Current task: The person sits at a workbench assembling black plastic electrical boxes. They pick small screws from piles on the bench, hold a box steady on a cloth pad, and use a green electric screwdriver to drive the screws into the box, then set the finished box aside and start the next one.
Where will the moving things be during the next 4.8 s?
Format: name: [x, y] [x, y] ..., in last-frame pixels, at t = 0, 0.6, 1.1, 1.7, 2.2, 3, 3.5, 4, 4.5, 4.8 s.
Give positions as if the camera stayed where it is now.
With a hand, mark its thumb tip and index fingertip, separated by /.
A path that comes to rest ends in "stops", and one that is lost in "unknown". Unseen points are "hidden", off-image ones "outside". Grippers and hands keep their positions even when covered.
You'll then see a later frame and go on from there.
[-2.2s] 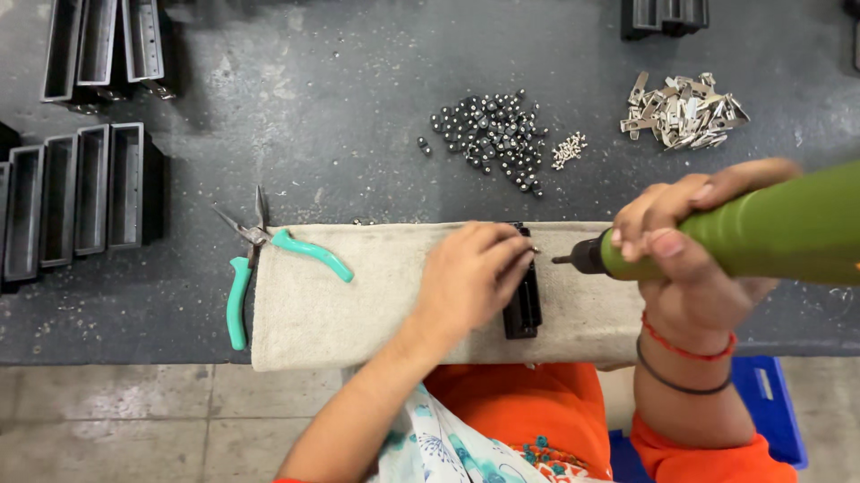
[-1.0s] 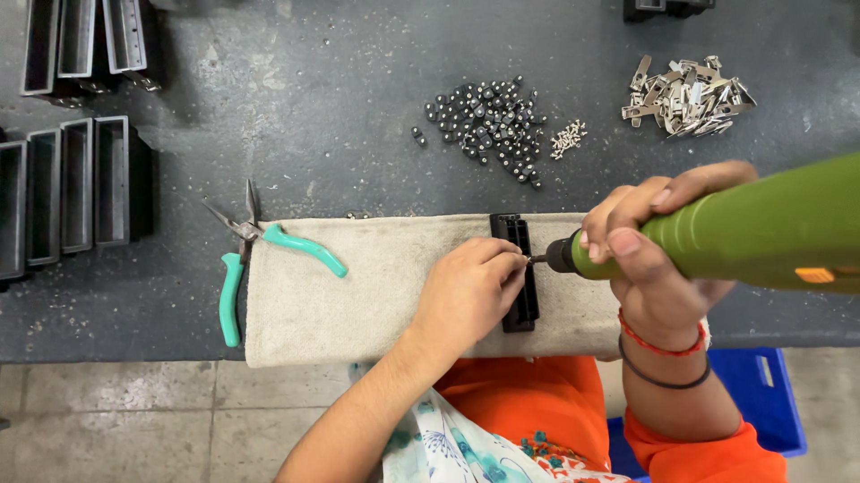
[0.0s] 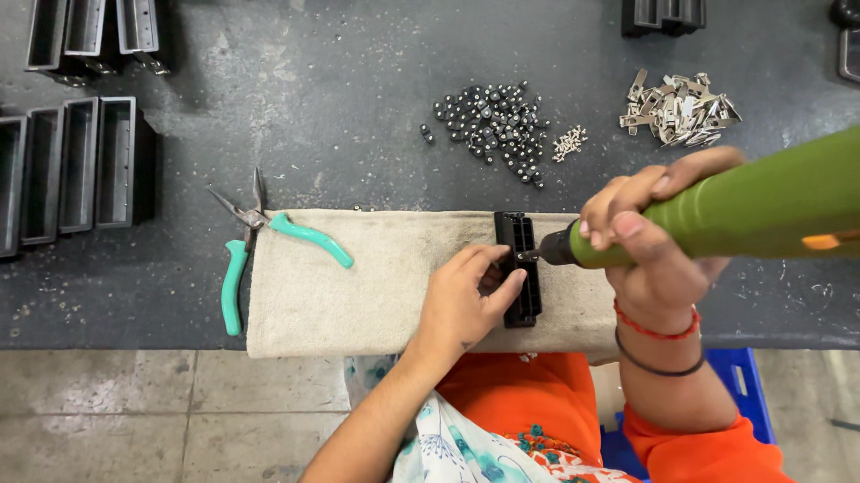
green electric screwdriver: [726, 212] [696, 201] [701, 168] outside outside outside outside outside outside outside
black plastic box: [519, 268] [515, 265] [515, 274] [486, 276] [546, 274] [550, 247] [546, 235] [531, 248] [528, 270] [537, 276]
left hand: [521, 273]/[507, 248] [518, 273]/[503, 247] [542, 321]/[495, 260] [478, 289]/[470, 254] [556, 279]/[540, 238] [574, 262]/[543, 232] [569, 248]/[538, 222] [550, 262]/[523, 232] [538, 279]/[522, 250] [546, 288]/[535, 252]
right hand: [633, 212]/[676, 186] [609, 210]/[647, 187] [604, 191]/[642, 166] [776, 175]/[800, 129] [833, 197]/outside [835, 266]/[813, 219] [805, 235]/[798, 178] [734, 247]/[746, 192] [777, 238]/[718, 163] [730, 150]/[724, 132]

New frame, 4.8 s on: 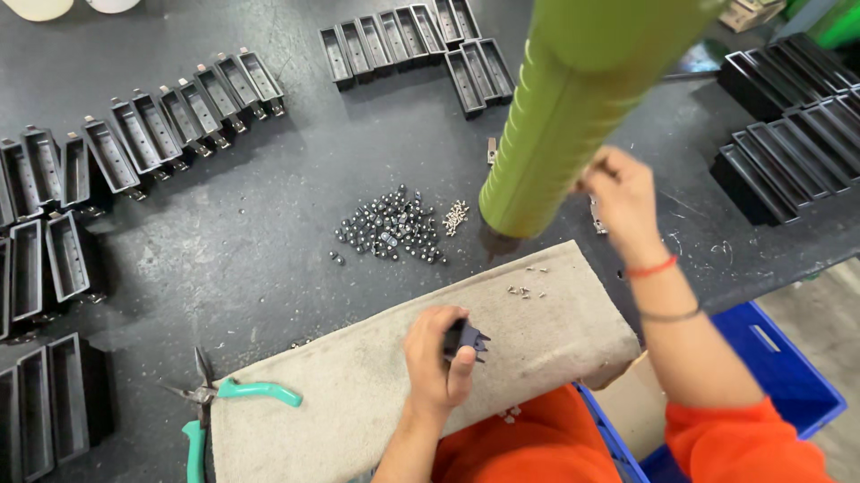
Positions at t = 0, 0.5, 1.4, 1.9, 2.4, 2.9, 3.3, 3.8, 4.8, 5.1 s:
black plastic box: [464, 339] [462, 339] [472, 327] [473, 322] [471, 323] [467, 332] [472, 342] [477, 334] [488, 302] [487, 306]
flat metal clip: hidden [537, 184] [481, 255] [525, 294] [480, 316] [480, 326] [478, 329] [484, 328] [495, 291] [495, 297]
left hand: [468, 350]/[460, 316] [499, 337]/[447, 305] [499, 322]/[460, 294] [501, 321]/[460, 290] [499, 328]/[461, 291] [502, 336]/[461, 300] [502, 329]/[468, 307] [516, 328]/[479, 296] [525, 298]/[486, 274] [525, 301]/[484, 274]
right hand: [579, 170]/[567, 159] [529, 186]/[536, 175] [493, 266]/[496, 253] [526, 313]/[530, 299] [496, 339]/[498, 320] [491, 348]/[496, 325] [496, 348]/[499, 330] [477, 204]/[476, 195] [480, 197]/[480, 192] [509, 197]/[505, 190]

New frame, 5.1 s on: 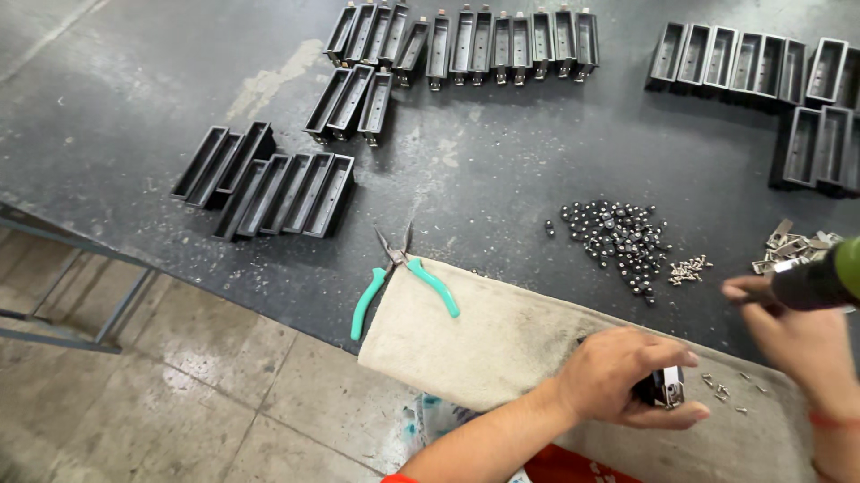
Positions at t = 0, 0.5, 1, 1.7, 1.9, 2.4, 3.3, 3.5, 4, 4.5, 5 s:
black plastic box: [656, 386] [657, 384] [652, 387] [652, 386] [653, 392] [640, 395] [641, 394] [640, 394] [645, 393] [647, 389] [644, 395]
flat metal clip: [672, 385] [673, 382] [668, 386] [666, 385] [664, 391] [650, 397] [648, 394] [647, 394] [657, 393] [660, 388] [654, 394]
small silver screw: hidden [724, 409] [700, 402] [712, 402] [706, 408] [678, 424] [648, 408] [650, 410] [657, 407] stops
left hand: [703, 415]/[681, 356] [702, 414]/[681, 355] [696, 412]/[679, 357] [701, 415]/[677, 355] [695, 420]/[677, 360] [686, 424]/[669, 365] [685, 426]/[672, 362] [682, 423]/[670, 363] [683, 418]/[673, 361] [682, 419]/[674, 358] [677, 426]/[672, 366]
right hand: [735, 297]/[733, 286] [725, 416]/[727, 403] [710, 420]/[710, 400] [728, 413]/[724, 401] [723, 425]/[724, 411] [684, 432]/[692, 415] [666, 427]/[670, 404] [670, 427]/[669, 404] [672, 406]/[676, 390] [676, 411]/[681, 390] [675, 419]/[681, 403]

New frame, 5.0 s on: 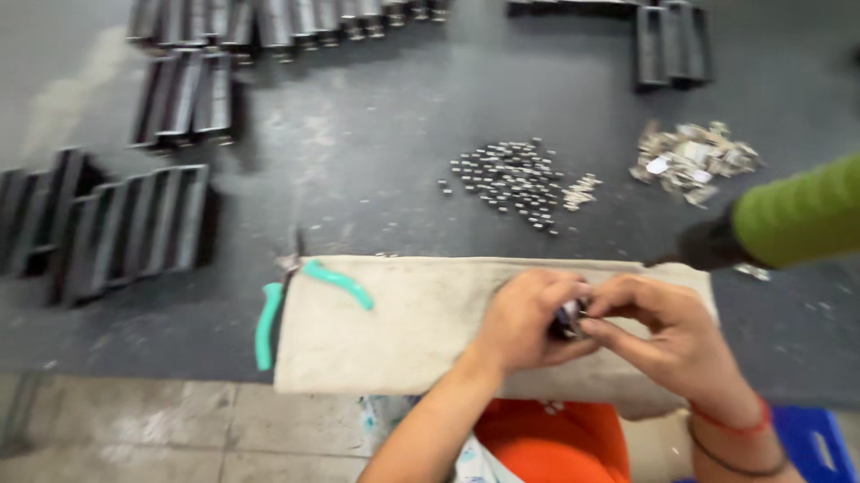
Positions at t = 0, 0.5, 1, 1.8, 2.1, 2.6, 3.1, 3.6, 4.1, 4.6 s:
green electric screwdriver: [793, 217] [835, 161] [833, 371] [819, 364] [801, 348] [769, 333] [809, 269] [842, 109] stops
black plastic box: [566, 319] [569, 324] [573, 322] [575, 321] [575, 312] [572, 297] [580, 302] [622, 299] [617, 304] [542, 314]
flat metal clip: [574, 315] [580, 320] [585, 318] [590, 318] [589, 311] [587, 296] [599, 298] [642, 279] [632, 281] [538, 249]
small silver screw: [578, 322] [584, 331] [591, 330] [596, 323] [596, 314] [594, 300] hidden hidden hidden hidden
left hand: [599, 336]/[581, 286] [612, 336]/[584, 286] [614, 336]/[588, 284] [620, 337]/[593, 285] [617, 327]/[593, 274] [615, 312]/[592, 261] [602, 322]/[587, 256] [633, 329]/[604, 244] [625, 329]/[594, 253] [580, 286]/[547, 246]
right hand: [596, 330]/[598, 315] [782, 196]/[810, 176] [817, 386]/[842, 344] [762, 361]/[812, 320] [758, 353]/[814, 309] [744, 354]/[800, 313] [818, 290]/[801, 250] [714, 295]/[714, 284] [658, 303]/[657, 291] [635, 303]/[609, 288]

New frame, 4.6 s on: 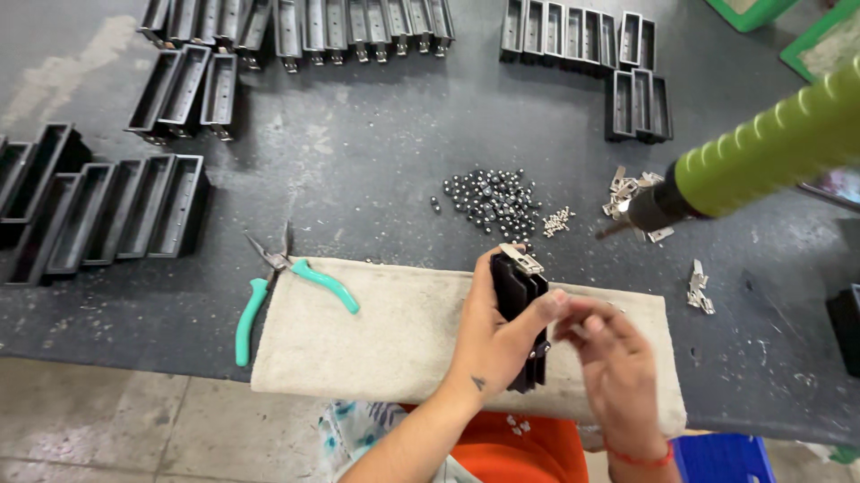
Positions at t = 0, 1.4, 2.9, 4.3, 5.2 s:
green electric screwdriver: [766, 150] [766, 150] outside [705, 264] [774, 231]
black plastic box: [521, 318] [544, 384] [484, 318] [513, 301] [517, 302]
flat metal clip: [521, 259] [538, 310] hidden hidden hidden
left hand: [557, 293]/[529, 257] [539, 383]/[578, 325] [520, 321]/[495, 281] [542, 314]/[517, 267] [546, 316]/[520, 269]
right hand: [601, 320]/[579, 306] [565, 465]/[571, 421] [640, 236]/[682, 184] [619, 288]/[628, 257] [539, 339]/[560, 309]

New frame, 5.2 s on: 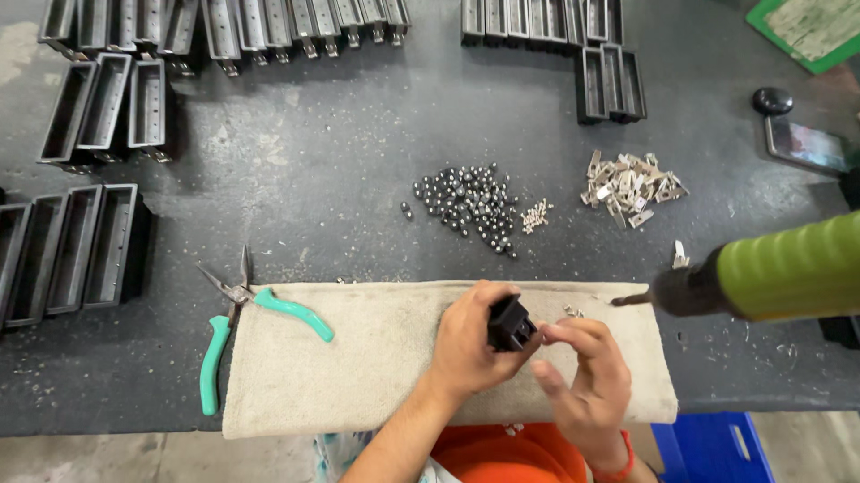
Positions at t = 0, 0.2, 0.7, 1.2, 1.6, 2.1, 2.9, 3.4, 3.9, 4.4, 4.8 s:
black plastic box: [509, 323] [510, 325] [510, 319] [509, 323] [495, 328] [490, 333] [488, 335] [498, 333] [512, 328] [530, 338] [531, 337]
flat metal clip: hidden hidden hidden hidden hidden [581, 255] [512, 308] [511, 328] [524, 324] [534, 336] [535, 334]
left hand: [541, 334]/[510, 289] [537, 339]/[511, 288] [522, 334]/[511, 285] [540, 325]/[511, 287] [528, 331]/[498, 294] [524, 336]/[494, 296] [523, 340]/[493, 298] [520, 351]/[499, 296] [535, 347]/[519, 292] [563, 362]/[541, 301] [566, 351]/[545, 294]
right hand: [536, 360]/[556, 327] [515, 355]/[537, 324] [514, 339]/[527, 320] [592, 324]/[602, 320] [633, 246]/[648, 230] [601, 253]/[595, 244] [522, 330]/[528, 306] [519, 362]/[531, 329] [534, 359]/[546, 327] [540, 367]/[554, 341] [536, 361]/[555, 340]

